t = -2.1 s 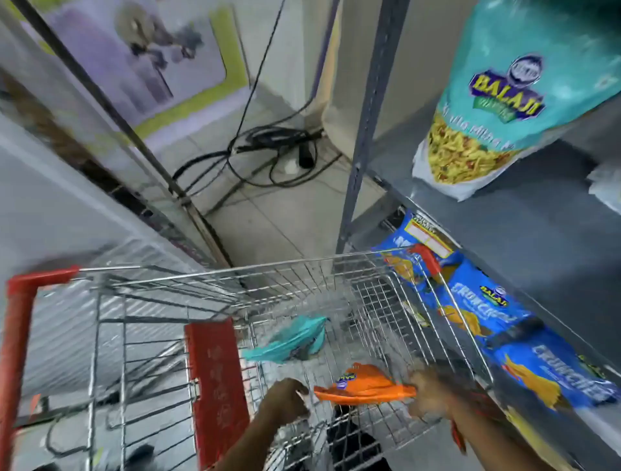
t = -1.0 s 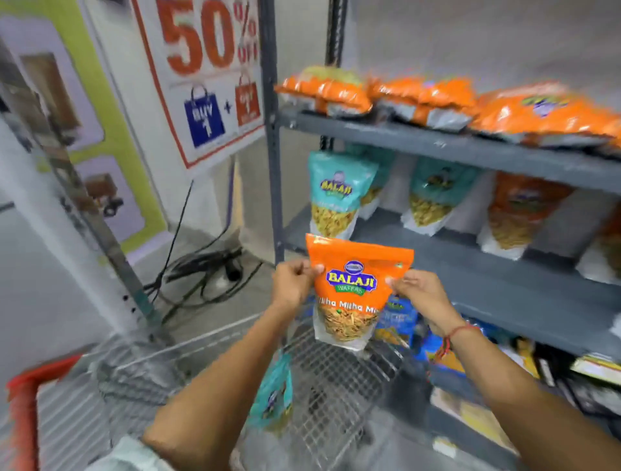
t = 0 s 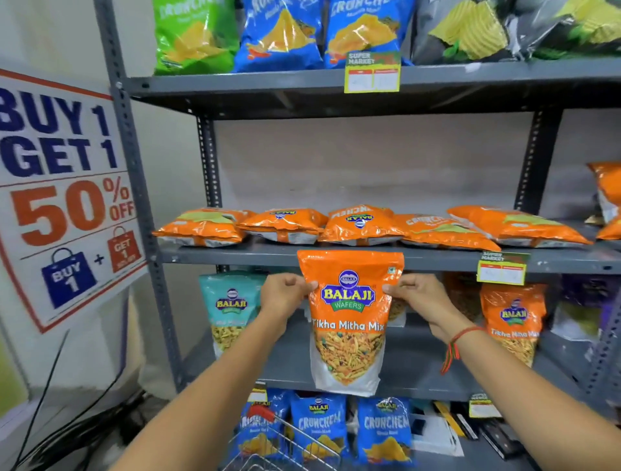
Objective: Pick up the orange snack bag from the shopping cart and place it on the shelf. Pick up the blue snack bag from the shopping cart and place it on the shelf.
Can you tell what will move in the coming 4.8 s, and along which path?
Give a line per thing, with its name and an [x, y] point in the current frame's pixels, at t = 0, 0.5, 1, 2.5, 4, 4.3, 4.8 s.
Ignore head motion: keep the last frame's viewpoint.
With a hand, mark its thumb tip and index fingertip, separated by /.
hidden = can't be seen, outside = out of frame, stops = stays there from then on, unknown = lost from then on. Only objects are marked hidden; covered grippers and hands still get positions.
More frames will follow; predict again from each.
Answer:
orange Balaji Tikha Mitha Mix bag: [348, 320] [400, 329] [401, 327] hidden [407, 325] stops
teal Balaji Khatta Mitha Mix bag: hidden hidden hidden outside [300, 294] [304, 314] [322, 316]
left hand: [316, 281]/[310, 292] [380, 306]/[379, 312] [383, 303]/[381, 309] outside [251, 266]/[250, 275] [263, 288]/[261, 294] [292, 309]/[295, 310]
right hand: [381, 288]/[384, 293] [426, 304]/[428, 310] [425, 304]/[427, 307] outside [329, 271]/[334, 274] [332, 292]/[334, 296] [341, 307]/[341, 308]

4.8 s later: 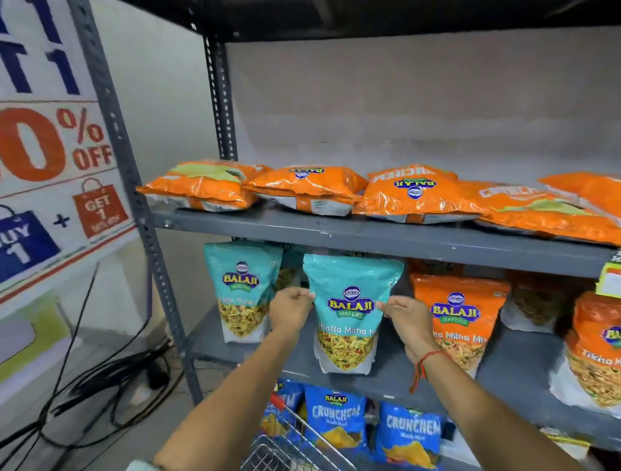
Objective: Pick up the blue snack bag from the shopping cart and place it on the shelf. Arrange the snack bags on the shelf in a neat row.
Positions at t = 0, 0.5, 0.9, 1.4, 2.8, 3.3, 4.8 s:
left hand: [312, 297]/[315, 300] [325, 291]/[329, 292] [344, 358]/[329, 335] [334, 350]/[316, 335] [451, 370]/[440, 362] [576, 405]/[556, 384] [279, 367]/[268, 361]
right hand: [376, 303]/[377, 304] [380, 302]/[382, 301] [357, 367]/[363, 344] [351, 361]/[366, 329] [478, 388]/[498, 360] outside [325, 387]/[328, 371]

